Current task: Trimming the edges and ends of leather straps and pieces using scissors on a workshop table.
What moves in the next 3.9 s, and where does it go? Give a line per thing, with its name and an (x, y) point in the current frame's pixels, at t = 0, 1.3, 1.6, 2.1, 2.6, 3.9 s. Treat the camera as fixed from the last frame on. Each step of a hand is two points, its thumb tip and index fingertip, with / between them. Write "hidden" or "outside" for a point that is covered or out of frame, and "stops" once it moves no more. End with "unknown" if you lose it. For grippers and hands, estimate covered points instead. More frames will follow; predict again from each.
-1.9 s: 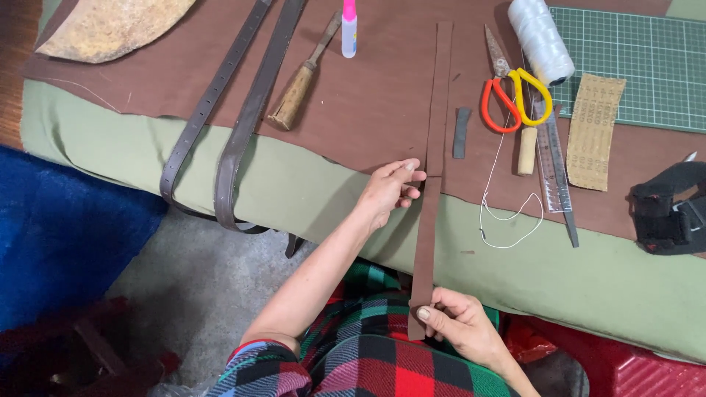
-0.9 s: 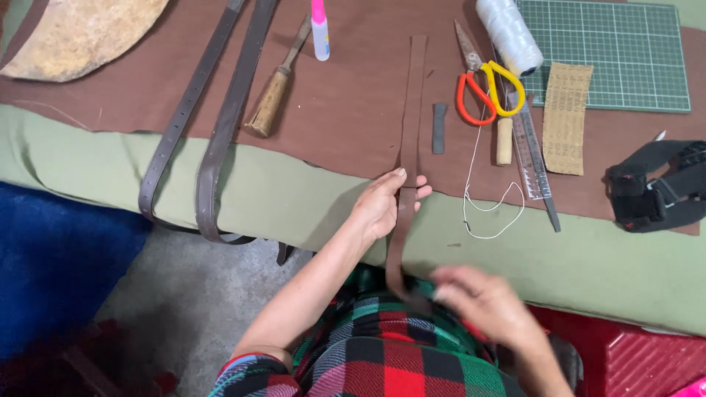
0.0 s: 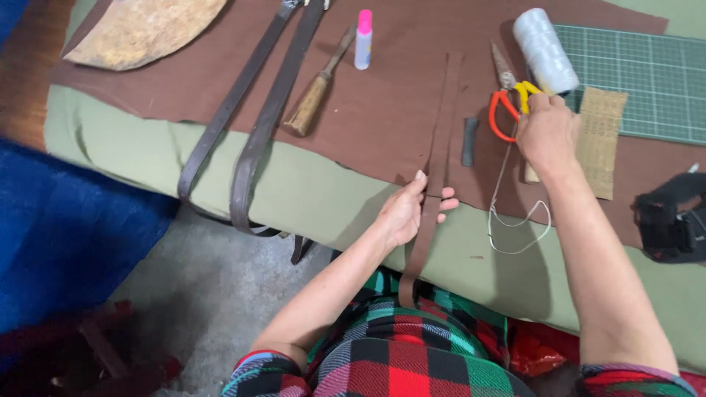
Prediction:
long brown leather strip with dark grey back: (435, 198) (439, 203) (443, 206) (459, 201) (469, 216) (470, 224)
scissors with orange and yellow handles: (511, 89) (465, 168) (461, 171) (486, 177) (505, 206) (489, 255)
left hand: (423, 173)/(446, 182) (424, 169)/(444, 173) (426, 167)/(447, 174) (442, 173)/(445, 169) (472, 180)/(466, 166) (472, 204)/(466, 183)
right hand: (526, 119)/(533, 108) (439, 193)/(479, 167) (436, 198)/(471, 171) (462, 200)/(487, 173) (475, 223)/(497, 209) (500, 287)/(473, 251)

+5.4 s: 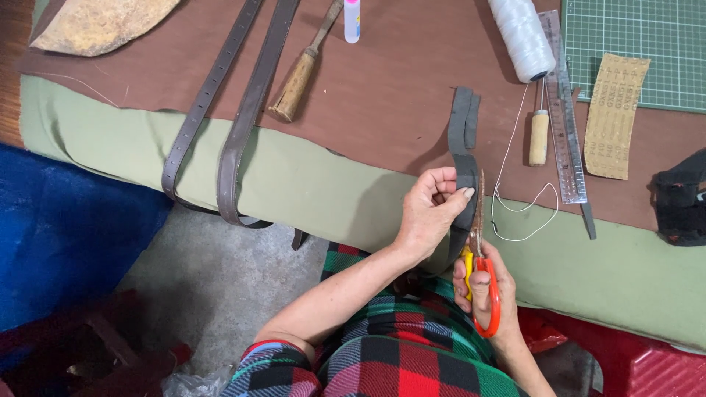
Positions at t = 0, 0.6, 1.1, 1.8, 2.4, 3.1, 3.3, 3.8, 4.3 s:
right hand: (480, 271)/(463, 238) (474, 263)/(464, 238) (468, 263)/(464, 237) (467, 268)/(461, 243) (471, 269)/(459, 246) (464, 268)/(458, 249) (487, 278)/(460, 252) (480, 271)/(462, 247) (475, 269)/(460, 249)

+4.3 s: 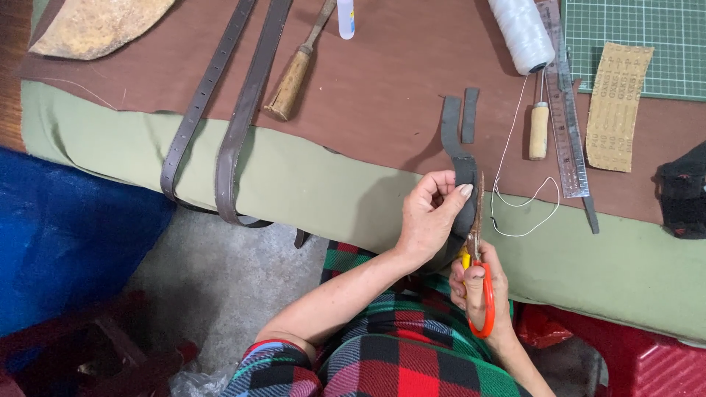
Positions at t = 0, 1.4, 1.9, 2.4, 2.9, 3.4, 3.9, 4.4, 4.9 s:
long brown leather strip with dark grey back: (464, 223) (464, 225) (465, 225) (463, 222) (460, 208) (460, 211) (465, 212) (480, 216) (476, 226)
scissors with orange and yellow handles: (474, 253) (472, 252) (525, 238) (495, 237) (489, 249) (491, 250) (502, 246) (504, 227) (503, 230)
left hand: (466, 188)/(459, 185) (464, 193)/(459, 191) (463, 200)/(464, 183) (453, 173)/(457, 176) (467, 179)/(465, 156) (465, 187)/(465, 155) (467, 191)/(463, 158) (456, 178)/(472, 173) (466, 198)/(475, 177)
right hand: (472, 265)/(458, 245) (467, 260)/(456, 247) (484, 248)/(515, 222) (460, 250)/(485, 222) (456, 267)/(478, 235) (481, 263)/(480, 236) (468, 259)/(492, 231) (467, 245)/(494, 215) (468, 258)/(487, 226)

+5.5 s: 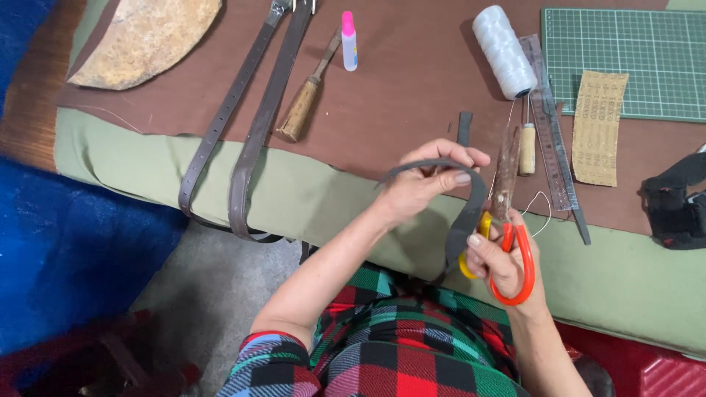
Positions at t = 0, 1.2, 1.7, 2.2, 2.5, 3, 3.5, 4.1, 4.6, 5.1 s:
long brown leather strip with dark grey back: (469, 215) (506, 105) (520, 146) (476, 236) (470, 236) (482, 183) (491, 182) (495, 176) (504, 180) (504, 188)
scissors with orange and yellow handles: (502, 215) (526, 160) (523, 198) (511, 257) (503, 265) (571, 209) (572, 158) (560, 159) (563, 175) (558, 179)
left hand: (468, 173)/(470, 160) outside outside/(483, 16) (500, 68)/(477, 93) (492, 70)/(472, 95) (502, 91)/(493, 108) (501, 109)/(493, 124) (500, 145)/(506, 120) (510, 144)/(512, 107) (488, 133)/(510, 117)
right hand: (472, 239)/(487, 206) (470, 185)/(514, 143) (474, 228)/(503, 199) (480, 285)/(486, 246) (475, 293)/(481, 260) (523, 227)/(555, 195) (512, 179)/(555, 143) (508, 184)/(537, 144) (509, 198)/(537, 166) (507, 201)/(539, 185)

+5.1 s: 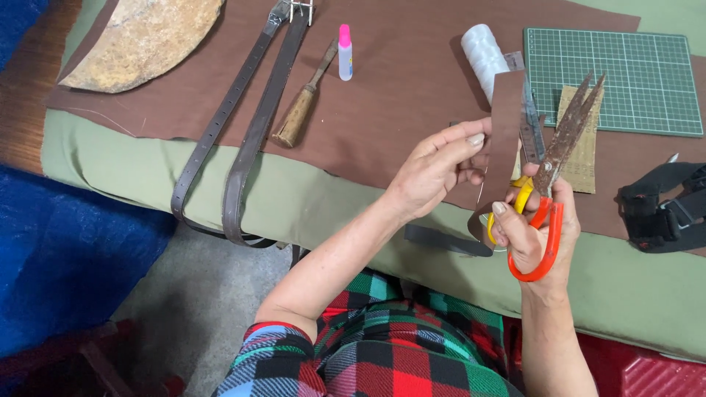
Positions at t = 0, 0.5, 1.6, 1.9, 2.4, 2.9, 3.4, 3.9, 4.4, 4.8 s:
long brown leather strip with dark grey back: (494, 192) (492, 197) (480, 207) (478, 215) (473, 223) (471, 226) (470, 226) stops
scissors with orange and yellow handles: (544, 183) (536, 182) (516, 214) (503, 222) (500, 225) (497, 225) (493, 225) (490, 226) stops
left hand: (480, 140)/(499, 125) (490, 160)/(517, 124) (513, 156)/(511, 144) (506, 156)/(503, 146) (500, 163)/(494, 153) (496, 166)/(489, 159) (493, 168)/(486, 160) (487, 167)/(480, 158) (483, 168)/(476, 162) (483, 168)/(477, 163)
right hand: (497, 204)/(526, 189) (495, 209)/(503, 162) (506, 254)/(503, 193) (504, 260)/(487, 208) (502, 261)/(481, 220) (498, 261)/(479, 225) (493, 258)/(479, 215) (491, 261)/(473, 213) (484, 254)/(471, 212) (480, 250)/(472, 210)

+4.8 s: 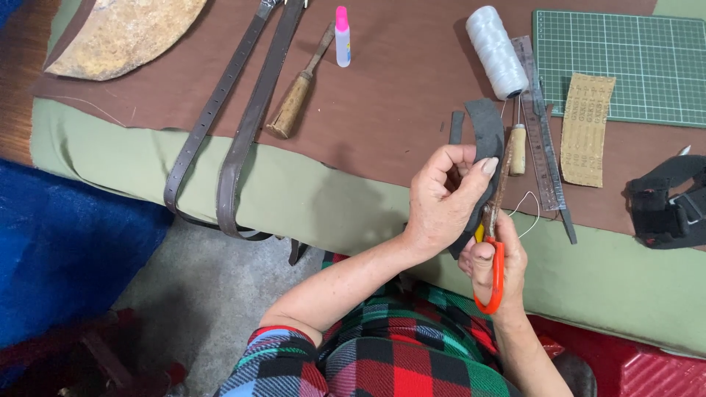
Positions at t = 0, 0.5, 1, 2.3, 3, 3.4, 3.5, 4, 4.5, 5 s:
long brown leather strip with dark grey back: (469, 228) (471, 225) (487, 216) (474, 205) (479, 206) (476, 209) stops
scissors with orange and yellow handles: (490, 224) (521, 218) (583, 171) (526, 216) (491, 244) stops
left hand: (488, 164)/(481, 158) (486, 162)/(479, 161) (506, 156)/(510, 153) (478, 174)/(475, 172) (480, 176)/(476, 182) (476, 177)/(473, 179) (477, 178)/(472, 179) (474, 180)/(477, 160) (476, 182)/(479, 164) (476, 181)/(477, 175)
right hand: (482, 249)/(475, 206) (519, 237)/(506, 199) (511, 199)/(557, 154) (521, 245)/(508, 196) (493, 276)/(473, 227) (495, 275)/(470, 229) (494, 276)/(470, 228) (492, 275)/(469, 232) (494, 278)/(466, 234) (488, 266)/(466, 233)

